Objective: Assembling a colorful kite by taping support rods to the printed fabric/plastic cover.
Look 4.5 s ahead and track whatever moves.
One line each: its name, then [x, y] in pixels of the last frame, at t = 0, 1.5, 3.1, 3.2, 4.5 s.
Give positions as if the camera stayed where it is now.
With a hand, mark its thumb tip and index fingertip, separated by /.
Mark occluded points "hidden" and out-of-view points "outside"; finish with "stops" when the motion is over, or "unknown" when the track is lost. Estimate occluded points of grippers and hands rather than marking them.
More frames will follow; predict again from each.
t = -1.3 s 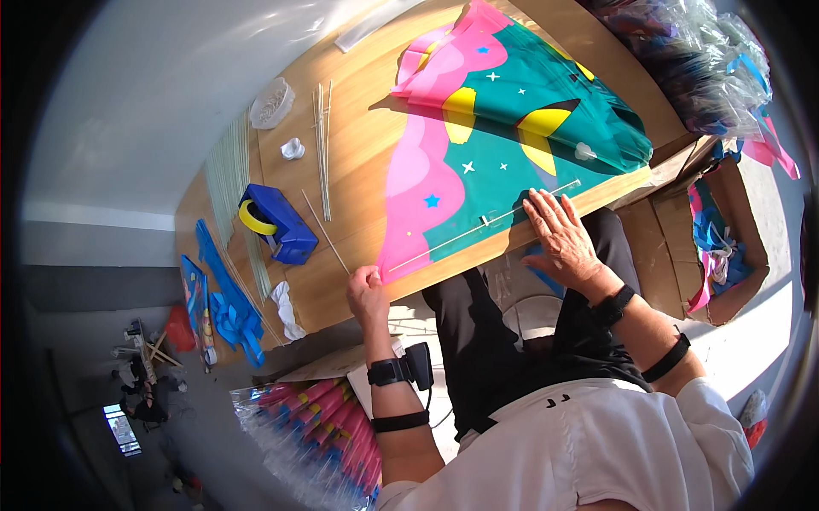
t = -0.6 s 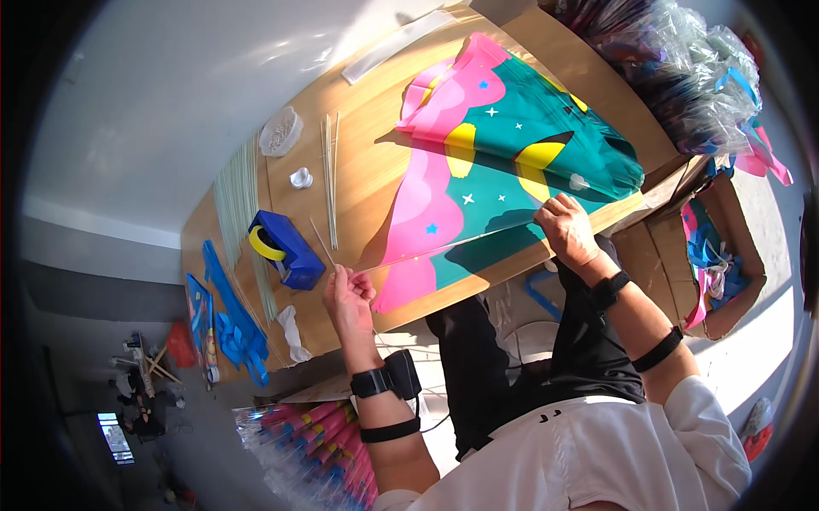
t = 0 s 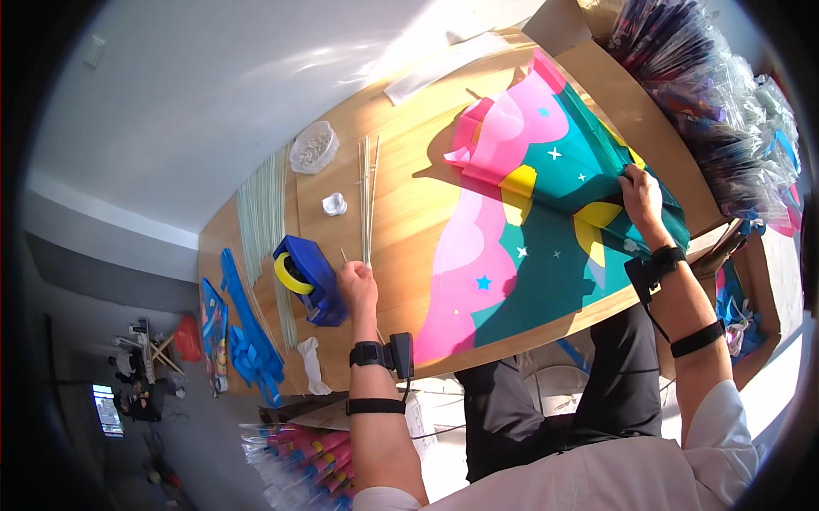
left hand: [369, 264]/[362, 266] [438, 346]/[440, 340] [495, 359]/[467, 332] [495, 359]/[467, 332] [449, 369]/[427, 350]
right hand: [620, 178]/[627, 178] [546, 302]/[546, 299] stops

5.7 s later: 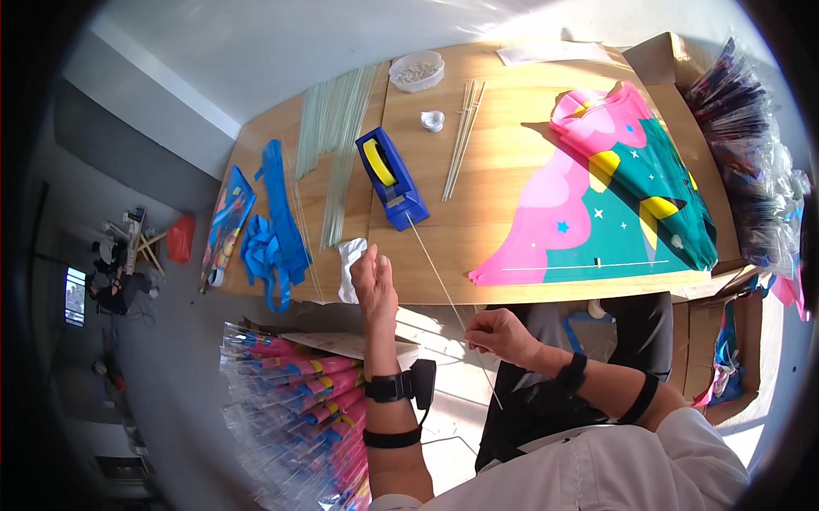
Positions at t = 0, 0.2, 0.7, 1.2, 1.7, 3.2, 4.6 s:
long thin pale rod: [454, 310] [448, 302] [451, 306] [449, 307] [457, 266] [427, 195] [448, 248]
left hand: [386, 258]/[378, 249] [378, 206]/[379, 205] [388, 199]/[387, 205] [476, 403]/[475, 407] [471, 411]/[470, 413] [461, 412]/[460, 414] [439, 405]/[438, 404]
right hand: [467, 335]/[471, 342] [460, 330]/[464, 337] [458, 328]/[459, 334] [452, 320]/[456, 326] [461, 278]/[466, 284] [398, 212]/[407, 211] [519, 190]/[528, 192]

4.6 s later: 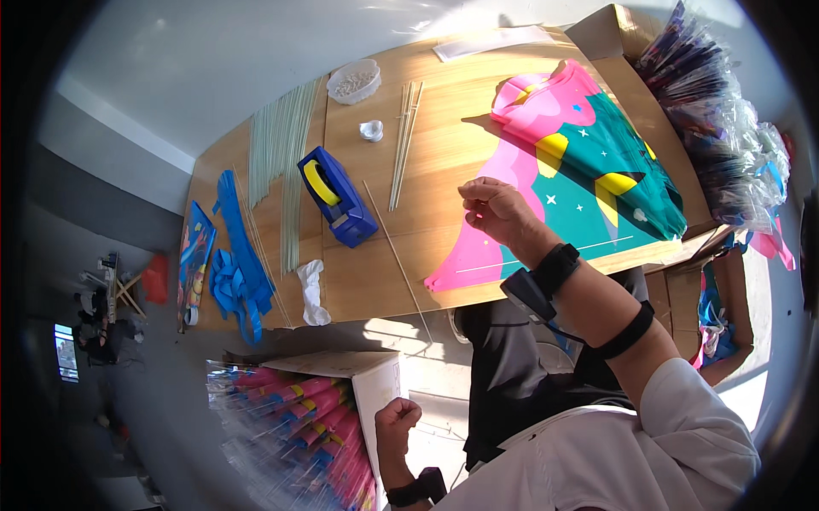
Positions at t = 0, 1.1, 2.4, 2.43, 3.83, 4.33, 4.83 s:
left hand: [419, 412]/[417, 411] [434, 274]/[432, 278] [437, 272]/[435, 272] [438, 271]/[436, 271] [435, 273]/[434, 272] [434, 276]/[432, 274] [436, 276]/[429, 278]
right hand: [461, 190]/[471, 190] [630, 240]/[632, 242] stops

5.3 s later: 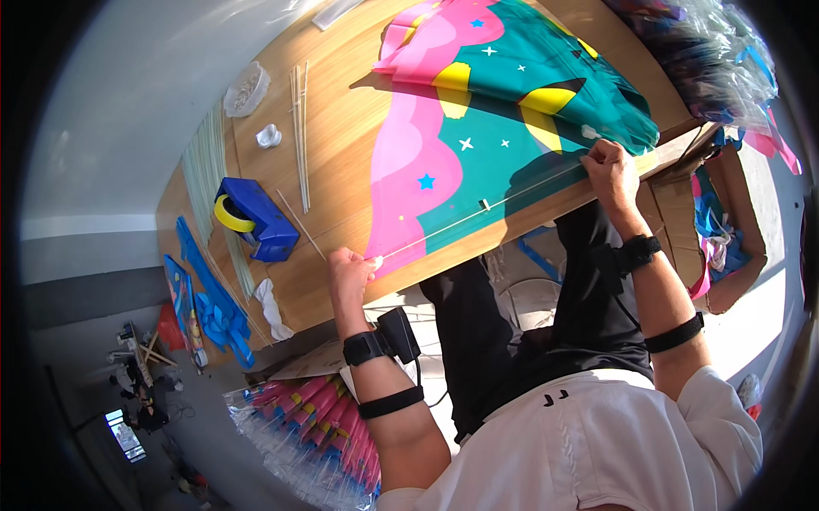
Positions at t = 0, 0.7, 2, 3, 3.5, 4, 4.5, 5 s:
left hand: [377, 258]/[363, 263] [372, 260]/[360, 267] [400, 279]/[361, 264] [257, 240]/[257, 244] [258, 246]/[256, 250] [265, 256]/[260, 257] [277, 250]/[280, 250] [254, 249]/[243, 250]
right hand: [585, 160]/[593, 163] [583, 160]/[594, 159] [598, 206]/[592, 153] [516, 177]/[513, 145] stops

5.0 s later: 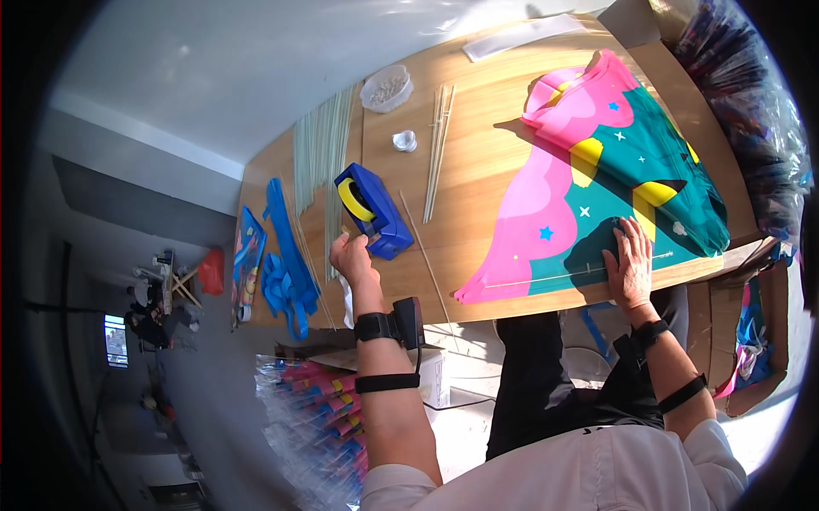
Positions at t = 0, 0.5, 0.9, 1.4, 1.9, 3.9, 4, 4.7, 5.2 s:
left hand: [362, 236]/[348, 233] [365, 242]/[345, 239] [379, 251]/[367, 257] [426, 266]/[411, 265] [564, 264]/[551, 256] [559, 267]/[559, 259] [557, 266]/[561, 262] [555, 268]/[569, 275] [560, 268]/[566, 277]
right hand: [610, 254]/[618, 229] [611, 255]/[619, 229] [612, 255]/[620, 229] [615, 261]/[620, 237] [600, 313]/[605, 271] [591, 309]/[594, 264] [593, 307]/[593, 263] [601, 302]/[593, 269] [600, 303]/[585, 274]

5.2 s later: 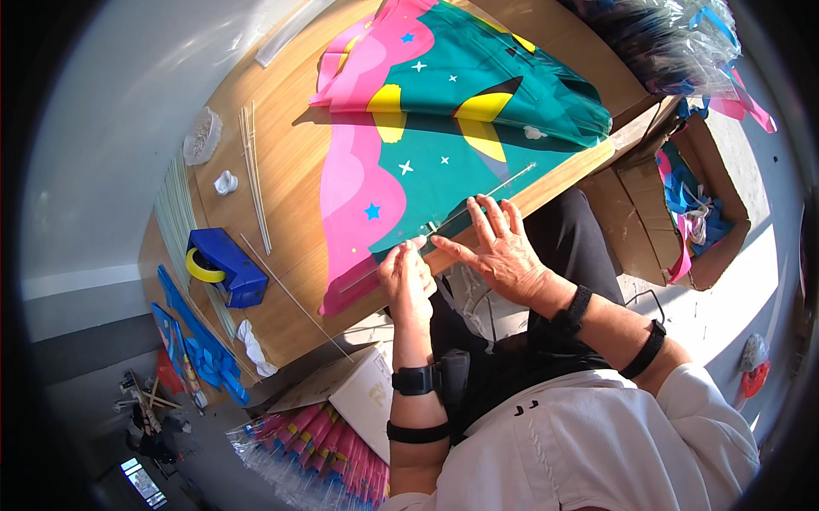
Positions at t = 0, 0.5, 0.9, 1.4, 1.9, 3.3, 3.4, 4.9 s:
left hand: [406, 239]/[421, 243] [406, 249]/[400, 237] [451, 256]/[420, 228] [447, 270]/[401, 240] [352, 301]/[332, 291] [333, 291]/[327, 302] [336, 291]/[329, 302] [338, 284]/[336, 291]
right hand: [473, 253]/[435, 233] [468, 256]/[433, 234] [465, 249]/[438, 215] [477, 245]/[450, 211] [489, 239]/[467, 205] [497, 234]/[472, 201] unknown

